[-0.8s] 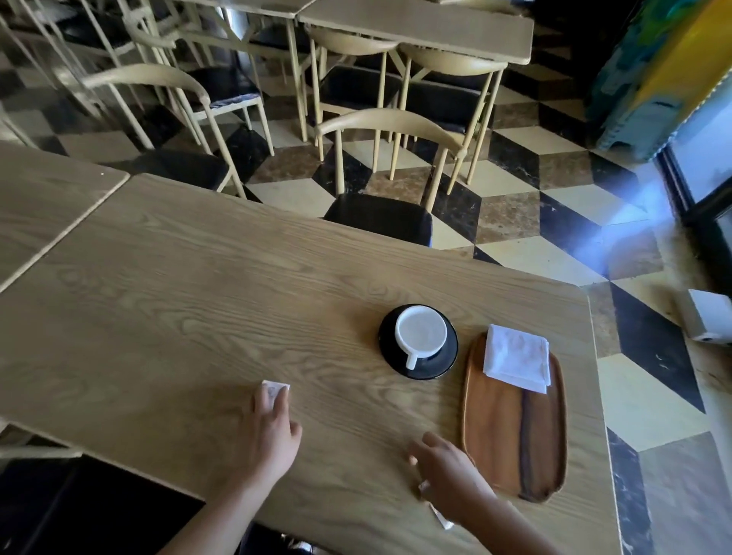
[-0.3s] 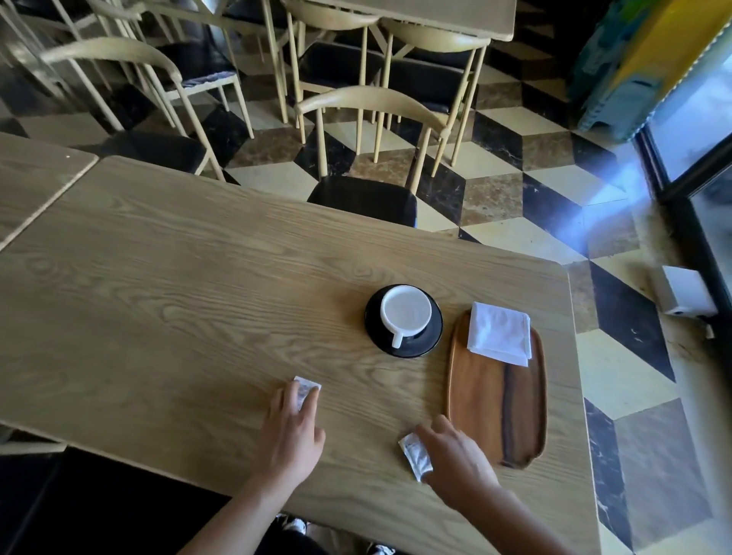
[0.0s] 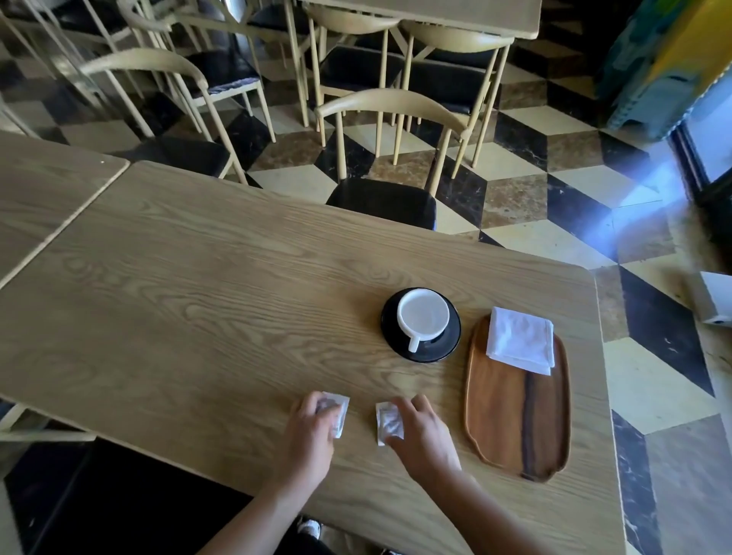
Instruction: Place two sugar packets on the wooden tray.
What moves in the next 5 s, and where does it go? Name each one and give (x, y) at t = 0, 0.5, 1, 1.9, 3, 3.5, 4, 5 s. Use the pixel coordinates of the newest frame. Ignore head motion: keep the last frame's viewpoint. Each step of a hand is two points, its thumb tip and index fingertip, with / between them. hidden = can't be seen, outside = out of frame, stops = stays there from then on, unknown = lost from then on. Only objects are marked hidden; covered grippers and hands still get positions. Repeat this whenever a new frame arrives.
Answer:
small white sachet packet: (333, 414) (343, 417) (353, 409) (493, 395) (508, 377) (498, 377) (500, 385) (496, 388)
small white sachet packet: (389, 422) (368, 416) (379, 413) (539, 410) (539, 391) (566, 394) (538, 404) (539, 401)
left hand: (322, 441)/(336, 424) (346, 428)/(335, 395) (348, 403)/(351, 399) (490, 388)/(497, 385) (503, 383)/(506, 376) (493, 382)/(490, 383) (492, 402)/(491, 387) (491, 408)/(492, 402)
right hand: (387, 437)/(392, 404) (366, 423)/(378, 399) (385, 403)/(392, 404) (550, 400)/(553, 399) (544, 405)/(547, 413) (567, 406)/(566, 415) (551, 411)/(570, 409) (548, 421)/(545, 409)

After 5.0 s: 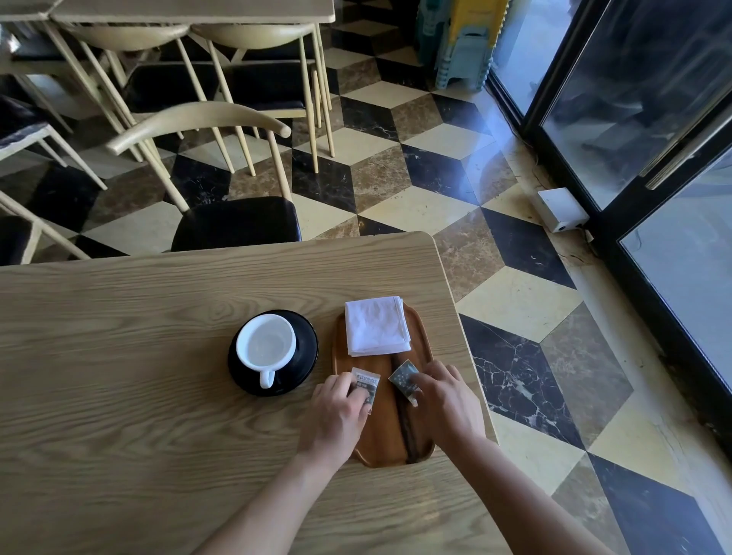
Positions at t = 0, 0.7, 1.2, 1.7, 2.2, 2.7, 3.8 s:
left hand: (365, 410)/(363, 403) (364, 403)/(364, 396) (366, 408)/(364, 390) (373, 408)/(366, 377) (374, 405)/(366, 378) (369, 404)/(364, 377) (371, 410)/(359, 391)
right hand: (419, 397)/(413, 386) (402, 392)/(401, 395) (407, 398)/(403, 380) (399, 397)/(393, 371) stops

